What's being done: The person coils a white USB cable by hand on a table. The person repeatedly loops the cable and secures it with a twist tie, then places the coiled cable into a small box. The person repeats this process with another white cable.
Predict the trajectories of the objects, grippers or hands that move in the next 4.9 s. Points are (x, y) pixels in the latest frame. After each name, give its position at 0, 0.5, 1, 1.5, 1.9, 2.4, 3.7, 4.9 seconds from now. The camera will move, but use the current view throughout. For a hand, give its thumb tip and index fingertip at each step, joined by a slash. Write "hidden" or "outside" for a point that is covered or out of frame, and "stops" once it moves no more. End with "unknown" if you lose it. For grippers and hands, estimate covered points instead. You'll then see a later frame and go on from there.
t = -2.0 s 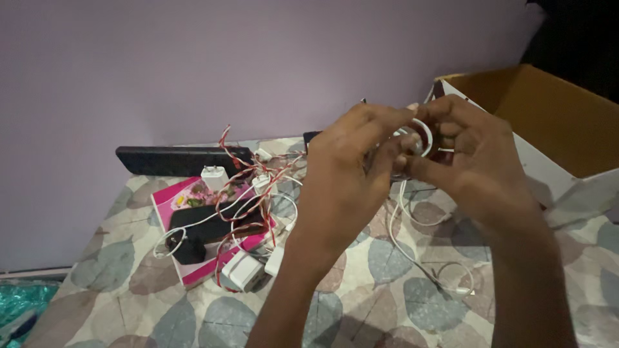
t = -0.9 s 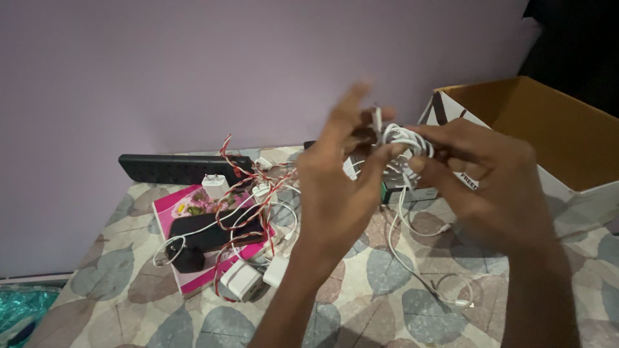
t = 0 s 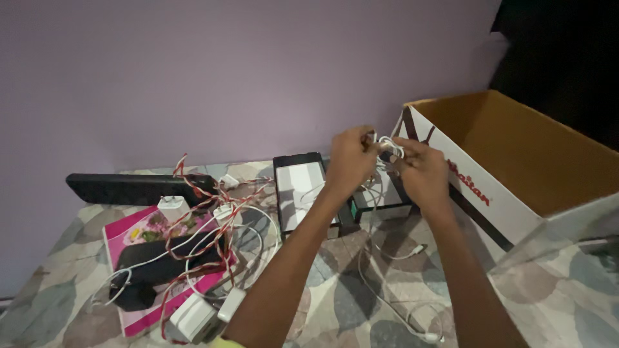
white USB cable, tightly bundled: (389, 148) (376, 147) (373, 138) (360, 145) (340, 185) stops
white USB cable: (374, 276) (374, 276) (374, 276) (374, 276) (362, 258) (366, 230) (318, 230) (313, 240)
left hand: (382, 145)/(375, 133) (377, 150)/(369, 145) (376, 146)/(371, 141) (379, 147)/(364, 155) (350, 187)/(350, 178) (304, 161)/(301, 160) (252, 157)/(270, 139) (241, 153)/(259, 136)
right hand: (391, 157)/(392, 139) (392, 168)/(389, 161) (389, 167)/(388, 160) (393, 169)/(394, 166) (359, 215)/(358, 211) (355, 193)/(343, 172) (355, 235)/(351, 221) (401, 240)/(380, 215)

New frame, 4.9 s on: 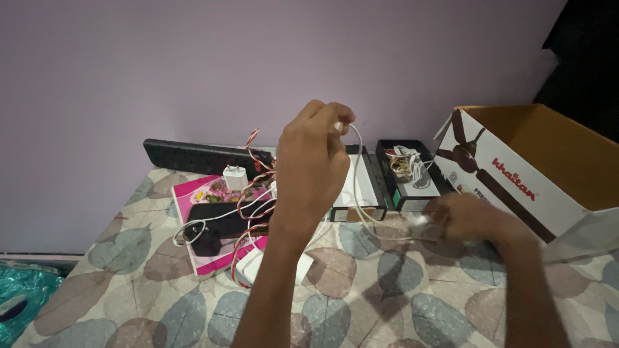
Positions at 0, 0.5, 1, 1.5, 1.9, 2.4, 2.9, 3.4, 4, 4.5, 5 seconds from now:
white USB cable: (372, 220) (392, 224) (412, 171) (396, 138) (416, 137) (413, 147) (407, 144) (430, 115) (407, 124) (415, 137) (425, 150)
left hand: (332, 132)/(350, 119) (374, 212)/(393, 202) (388, 138)/(395, 115) (380, 129)/(381, 117) (386, 132)/(397, 121) (402, 140)/(417, 120) (411, 135)/(392, 97) (386, 131)/(401, 120) (427, 143)/(415, 116) (438, 158)/(414, 99) (416, 146)/(427, 123)
right hand: (443, 240)/(423, 216) (427, 196)/(422, 189) (429, 156)/(431, 124) (414, 139)/(414, 116) (439, 126)/(451, 114) (432, 161)/(428, 137) (440, 152)/(442, 138) (479, 118)/(494, 125) (445, 124)/(452, 112) (453, 130)/(453, 121) (450, 134)/(453, 123)

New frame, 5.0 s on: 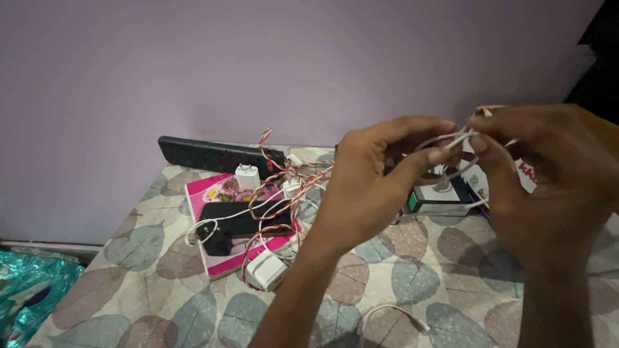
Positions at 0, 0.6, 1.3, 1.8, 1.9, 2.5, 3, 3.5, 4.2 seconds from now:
white USB cable: (450, 151) (450, 152) (449, 158) (453, 160) (454, 159) (457, 156) (456, 154) (452, 144) (420, 156)
left hand: (441, 147)/(453, 122) (437, 145)/(453, 122) (424, 150)/(440, 126) (418, 146)/(435, 123) (419, 148)/(435, 124) (422, 148)/(432, 125) (417, 146)/(427, 125) (417, 140)/(432, 119) (436, 145)/(429, 134)
right hand: (478, 135)/(483, 123) (476, 133)/(474, 121) (479, 138)/(482, 120) (487, 130)/(490, 125) (493, 130)/(494, 129) (506, 132)/(511, 134) (515, 127)/(520, 130) (516, 127)/(520, 133) (478, 141)/(483, 139)

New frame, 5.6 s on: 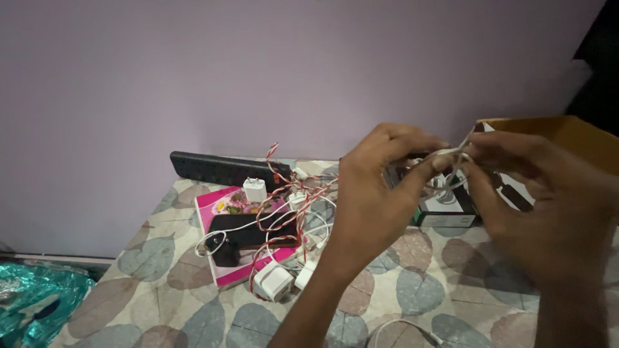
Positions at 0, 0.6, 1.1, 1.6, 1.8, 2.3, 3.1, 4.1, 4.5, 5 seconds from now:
white USB cable: (445, 167) (482, 157) (495, 144) (479, 151) (484, 158) (475, 166) (428, 132) (451, 157) (455, 158) (453, 163)
left hand: (444, 156)/(442, 139) (458, 159)/(461, 122) (484, 176)/(476, 112) (461, 181)/(448, 109) (471, 177)/(429, 98) (457, 173)/(408, 117) (416, 158)/(393, 109) (426, 160)/(441, 132) (431, 163)/(436, 145) (434, 163)/(433, 147)
right hand: (465, 168)/(482, 136) (497, 163)/(537, 128) (500, 173)/(508, 149) (491, 162)/(525, 134) (499, 157)/(498, 135) (473, 159)/(488, 151) (417, 200)/(438, 125) (476, 151)/(492, 145) (469, 155)/(487, 147) (458, 178)/(477, 146)

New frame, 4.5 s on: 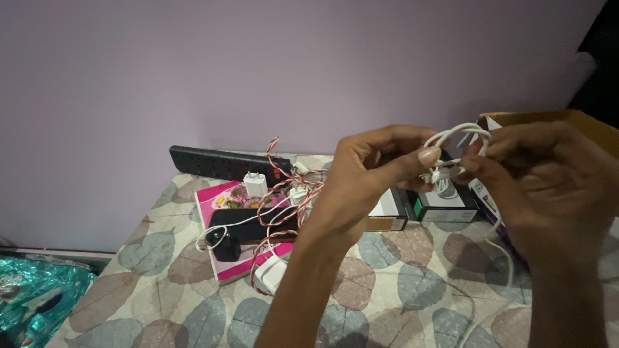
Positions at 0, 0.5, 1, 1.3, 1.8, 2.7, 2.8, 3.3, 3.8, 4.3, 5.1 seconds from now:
white USB cable: (458, 152) (455, 157) (492, 132) (469, 140) (433, 127) (440, 132) (433, 134) (419, 144) (424, 130) (434, 133) (425, 137)
left hand: (432, 157)/(438, 138) (436, 156)/(435, 140) (461, 179)/(465, 137) (458, 168)/(455, 153) (427, 133)/(432, 125) (415, 128)/(432, 128) (417, 131)/(427, 138) (414, 132)/(401, 156) (410, 123)/(420, 128) (433, 140)/(433, 137) (443, 144)/(425, 107)
right hand: (471, 148)/(490, 140) (460, 172)/(480, 139) (494, 150)/(516, 126) (471, 160)/(479, 144) (455, 176)/(467, 132) (445, 179)/(462, 119) (443, 183)/(452, 140) (451, 186)/(452, 159) (457, 158)/(454, 150) (467, 158)/(456, 150) (468, 147)/(462, 142)

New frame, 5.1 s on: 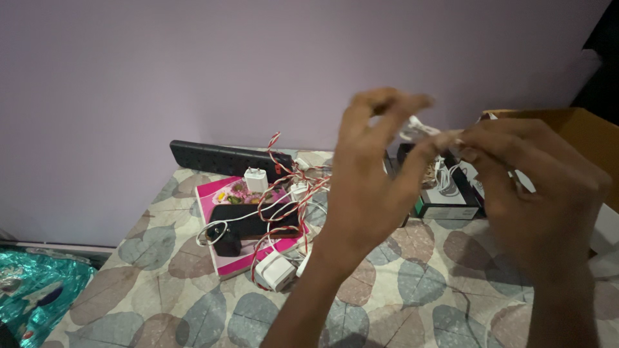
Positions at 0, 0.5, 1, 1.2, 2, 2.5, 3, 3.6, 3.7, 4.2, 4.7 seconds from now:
white USB cable: (428, 132) (445, 142) (420, 138) (420, 141) (442, 134) (463, 145) (471, 149) (469, 152) (465, 151) (450, 160) (450, 170)
left hand: (447, 139)/(429, 101) (430, 142)/(431, 139) (403, 121)/(404, 116) (410, 119)/(415, 116) (438, 143)/(434, 124) (462, 156)/(458, 138) (469, 163)/(462, 149) (467, 161)/(465, 154) (458, 162)/(453, 154) (436, 141)/(437, 146) (442, 154)/(438, 154)
right hand: (472, 143)/(466, 137) (468, 146)/(483, 132) (462, 160)/(457, 151) (459, 167)/(453, 156) (460, 153)/(457, 141) (473, 149)/(492, 123) (478, 149)/(499, 133) (475, 141)/(481, 120) (474, 142)/(480, 116) (482, 160)/(486, 143) (487, 172)/(494, 165)

